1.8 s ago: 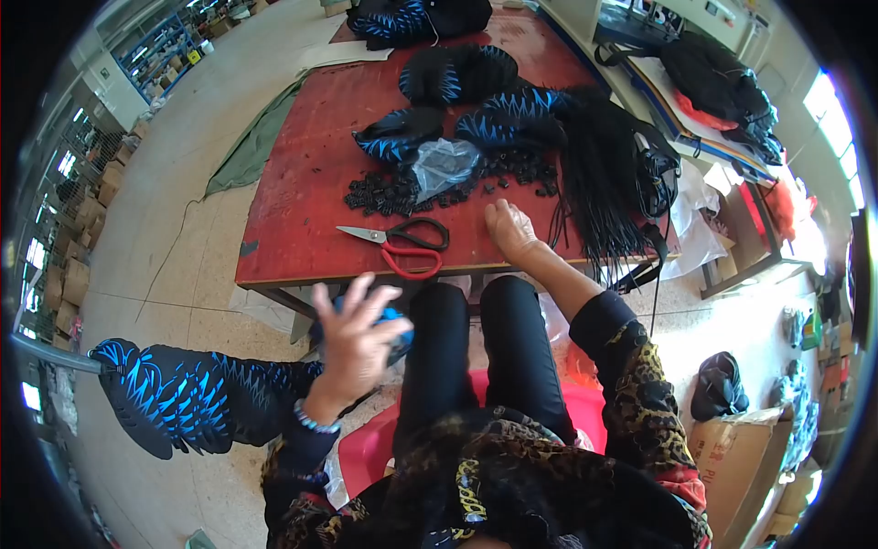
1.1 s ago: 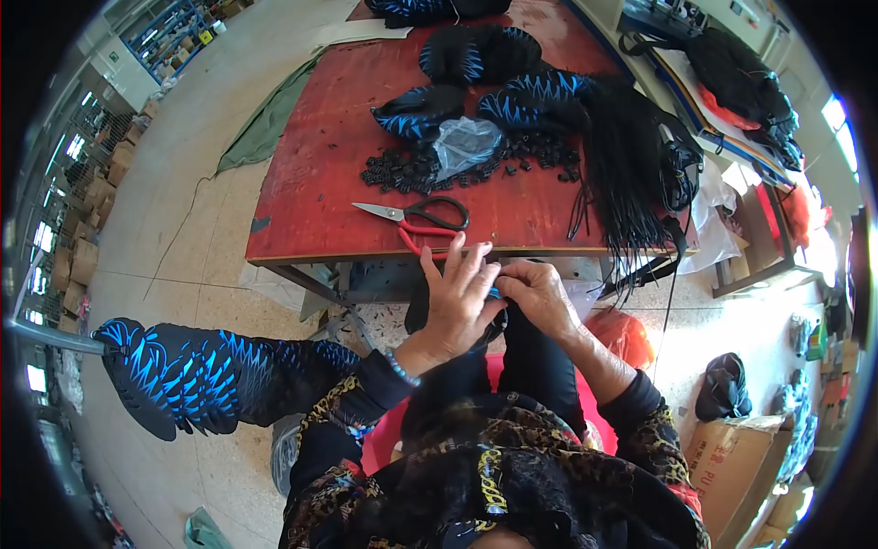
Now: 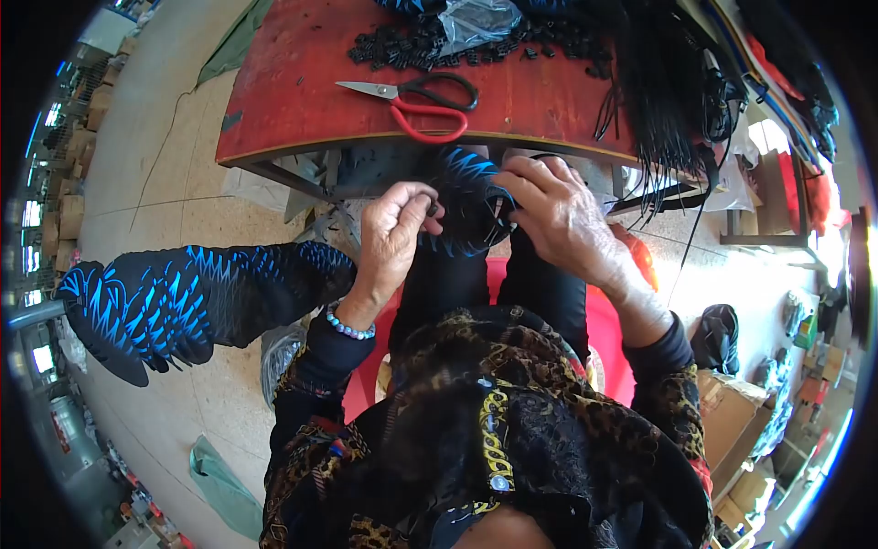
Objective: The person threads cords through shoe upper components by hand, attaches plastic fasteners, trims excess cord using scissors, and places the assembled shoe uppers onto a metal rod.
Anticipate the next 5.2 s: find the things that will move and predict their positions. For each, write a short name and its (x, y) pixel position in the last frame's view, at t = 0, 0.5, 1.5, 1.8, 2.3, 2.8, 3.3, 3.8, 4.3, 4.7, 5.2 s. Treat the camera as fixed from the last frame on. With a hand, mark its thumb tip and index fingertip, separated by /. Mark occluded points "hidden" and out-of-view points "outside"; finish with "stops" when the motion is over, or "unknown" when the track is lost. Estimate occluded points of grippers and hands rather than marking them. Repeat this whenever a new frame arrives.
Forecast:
black and blue shoe upper: (464, 200) (448, 192) (442, 193) (444, 191) (440, 187) (438, 186) (447, 180) (451, 180) (453, 187) (275, 67) (297, 96)
small black plastic fastener: (431, 210) (448, 226) (439, 224) (445, 224) (441, 211) (446, 213) hidden hidden hidden hidden hidden
left hand: (428, 203)/(438, 197) (438, 224)/(450, 223) (430, 223)/(441, 225) (431, 222)/(440, 225) (435, 212)/(447, 208) (446, 223)/(455, 221) (448, 213)/(453, 216) (452, 213)/(455, 218) (498, 241)/(495, 231) (314, 93)/(302, 84) outside
right hand: (519, 207)/(505, 182) (492, 236)/(481, 218) (470, 231)/(468, 223) (469, 232)/(461, 220) (457, 226)/(446, 212) (463, 221)/(452, 213) (462, 217)/(450, 202) (460, 219)/(451, 207) (526, 159)/(519, 142) (543, 167)/(540, 154) (562, 161)/(559, 149)

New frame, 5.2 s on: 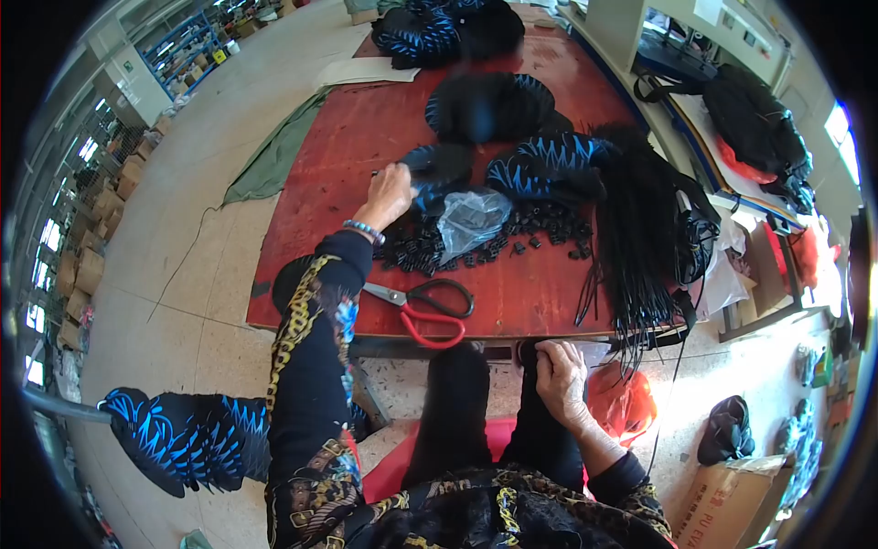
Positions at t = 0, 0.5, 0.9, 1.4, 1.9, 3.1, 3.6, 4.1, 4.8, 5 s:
black and blue shoe upper: (434, 172) (438, 165) (401, 170) (464, 397) (467, 397) (470, 396) (465, 393) stops
thin black cord: hidden hidden hidden hidden hidden (617, 344) (580, 362) (575, 361) (576, 359) (564, 369)
left hand: (411, 186)/(409, 179) (403, 146)/(413, 130) (337, 180)/(335, 147) (443, 433)/(450, 417) (454, 430)/(460, 405) (459, 401)/(464, 378) (462, 403)/(470, 391) (463, 403)/(468, 393) (475, 400)/(475, 393) (472, 397)/(471, 387)
right hand: (543, 357)/(540, 348) (547, 358)/(545, 348) (551, 359)/(547, 352) (487, 408)/(485, 394) (586, 345)/(583, 334) (576, 378)/(574, 373) (506, 402)/(510, 404) (499, 403)/(504, 405) (495, 397)/(496, 389) (495, 388)/(494, 367)

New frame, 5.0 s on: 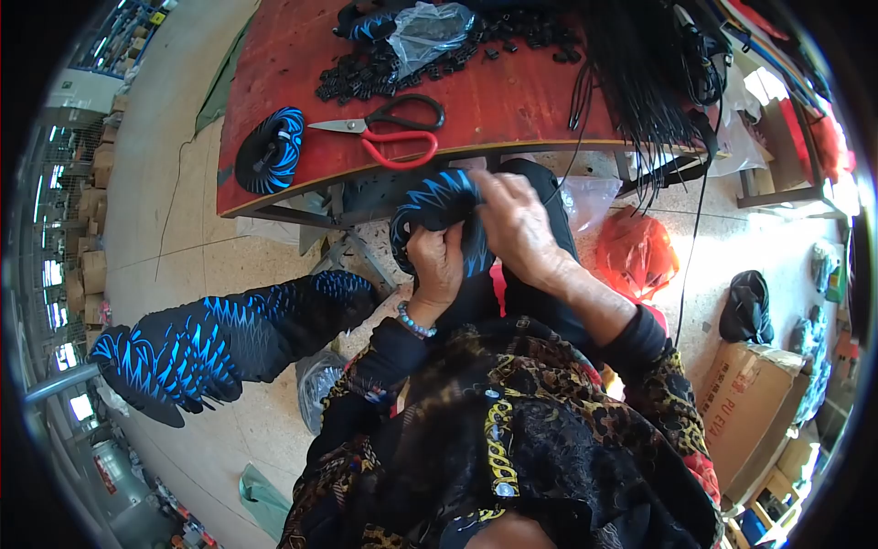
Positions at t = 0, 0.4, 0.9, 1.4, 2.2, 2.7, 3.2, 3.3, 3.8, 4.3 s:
black and blue shoe upper: (442, 214) (456, 218) (449, 225) (454, 220) (454, 230) (439, 238) (397, 249) stops
thin black cord: (565, 174) (547, 155) (532, 220) (519, 233) (531, 228) (415, 242) (362, 253) (358, 235) (384, 226) (385, 227)
left hand: (458, 223)/(455, 211) (456, 250)/(461, 239) (367, 239)/(365, 210) (455, 246)/(459, 234) (460, 245)/(468, 246) (379, 255)/(386, 251) (342, 259)/(341, 250) (344, 246)/(342, 235) (353, 232)/(343, 217) (360, 229)/(343, 210)
right hand: (483, 205)/(475, 176) (561, 139)/(549, 137) (593, 154)/(585, 147) (501, 264)/(499, 259) (483, 260)/(487, 262) (454, 200)/(454, 178) (359, 221)/(349, 216) (381, 220)/(369, 214) (421, 228)/(410, 217) (419, 225)/(407, 211)

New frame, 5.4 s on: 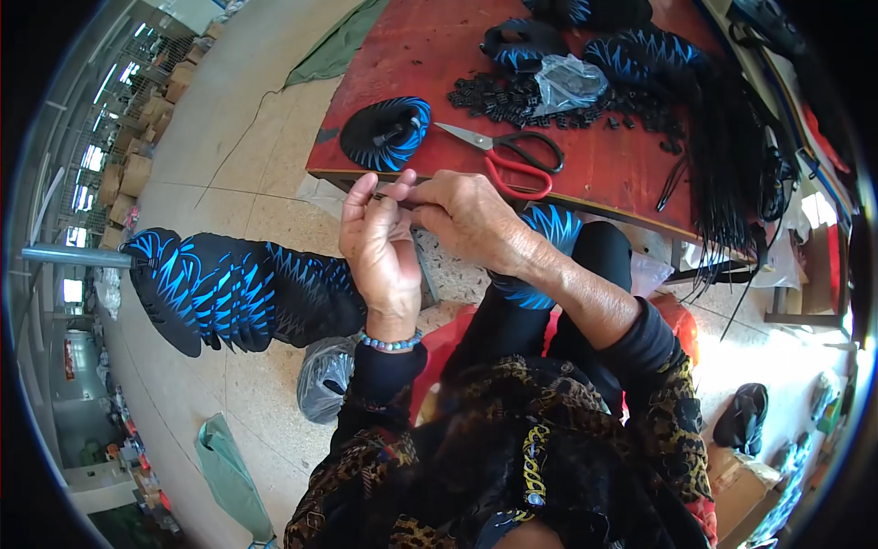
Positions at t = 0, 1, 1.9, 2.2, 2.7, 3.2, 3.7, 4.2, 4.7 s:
black and blue shoe upper: (532, 255) (535, 260) (544, 262) (552, 262) (545, 258) stops
thin black cord: (401, 200) (594, 278) (566, 252) (571, 289) (579, 271) (522, 276) (549, 272) stops
left hand: (389, 199)/(371, 177) (489, 242)/(490, 235) (509, 276)/(517, 263) (541, 263)/(541, 253) (401, 234)/(401, 237) (516, 280)/(518, 268) (506, 272)/(515, 270) (514, 279)/(519, 275) (522, 286)/(525, 280)
right hand: (422, 220)/(410, 204) (632, 253)/(627, 260) (571, 254)/(569, 247) (571, 244)/(561, 231) (632, 221)/(623, 211) (527, 291)/(522, 282) (544, 299)/(540, 312) (541, 299)/(546, 311) (540, 297)/(541, 300)

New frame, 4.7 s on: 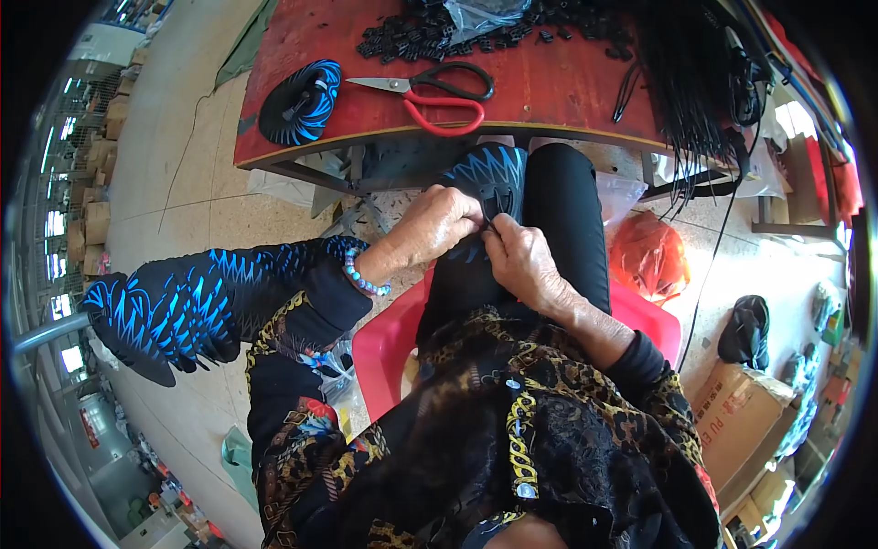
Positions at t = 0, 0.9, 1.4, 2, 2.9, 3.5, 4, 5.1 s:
thin black cord: (494, 209) (501, 207) (498, 212) (478, 186) (489, 202) (493, 200) (489, 205) (476, 202)
left hand: (470, 230)/(473, 224) (465, 214)/(459, 200) (478, 212)/(475, 211) (478, 188)/(469, 187) (454, 210)/(464, 191) (465, 202)/(471, 200) (446, 195)/(442, 200) (469, 212)/(471, 159)
right hand: (495, 239)/(497, 241) (507, 233)/(503, 240) (501, 234)/(505, 244) (490, 192)/(485, 185) (506, 186)/(502, 179) (513, 183)/(499, 163) (441, 292)/(430, 283) (500, 193)/(490, 192)

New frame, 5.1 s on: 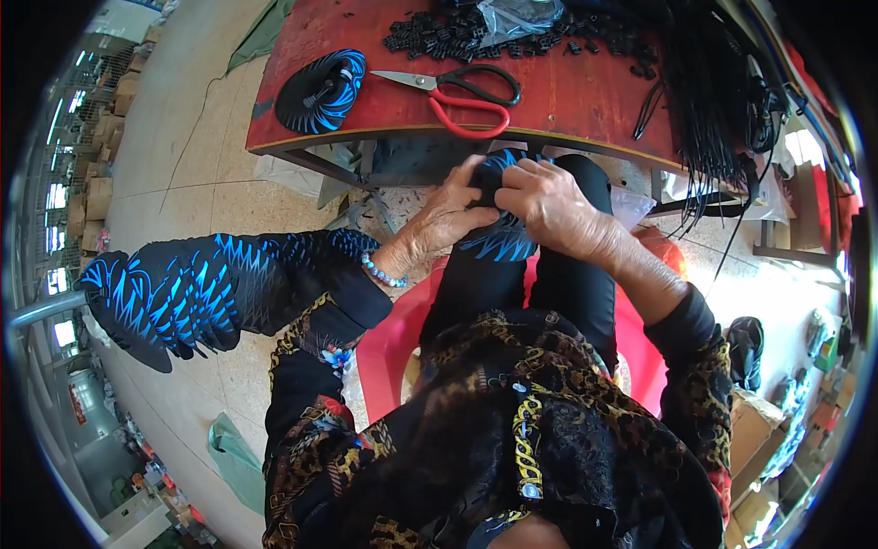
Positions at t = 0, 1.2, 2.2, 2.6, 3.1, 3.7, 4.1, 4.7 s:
thin black cord: (497, 207) (497, 197) (476, 198) (511, 180) (507, 217) stops
left hand: (488, 216)/(493, 164) (486, 190)/(490, 200) (479, 190)/(470, 208) (475, 213)/(460, 217) (493, 210)/(480, 214) (499, 210)/(497, 218) (499, 214)/(499, 217) (501, 218)/(508, 209)
right hand: (521, 200)/(511, 198) (506, 206)/(504, 199) (473, 231)/(477, 230) (512, 179)/(502, 175) (522, 234)/(516, 226) (520, 230)/(513, 233) (518, 229)/(510, 235) (513, 232)/(507, 226)

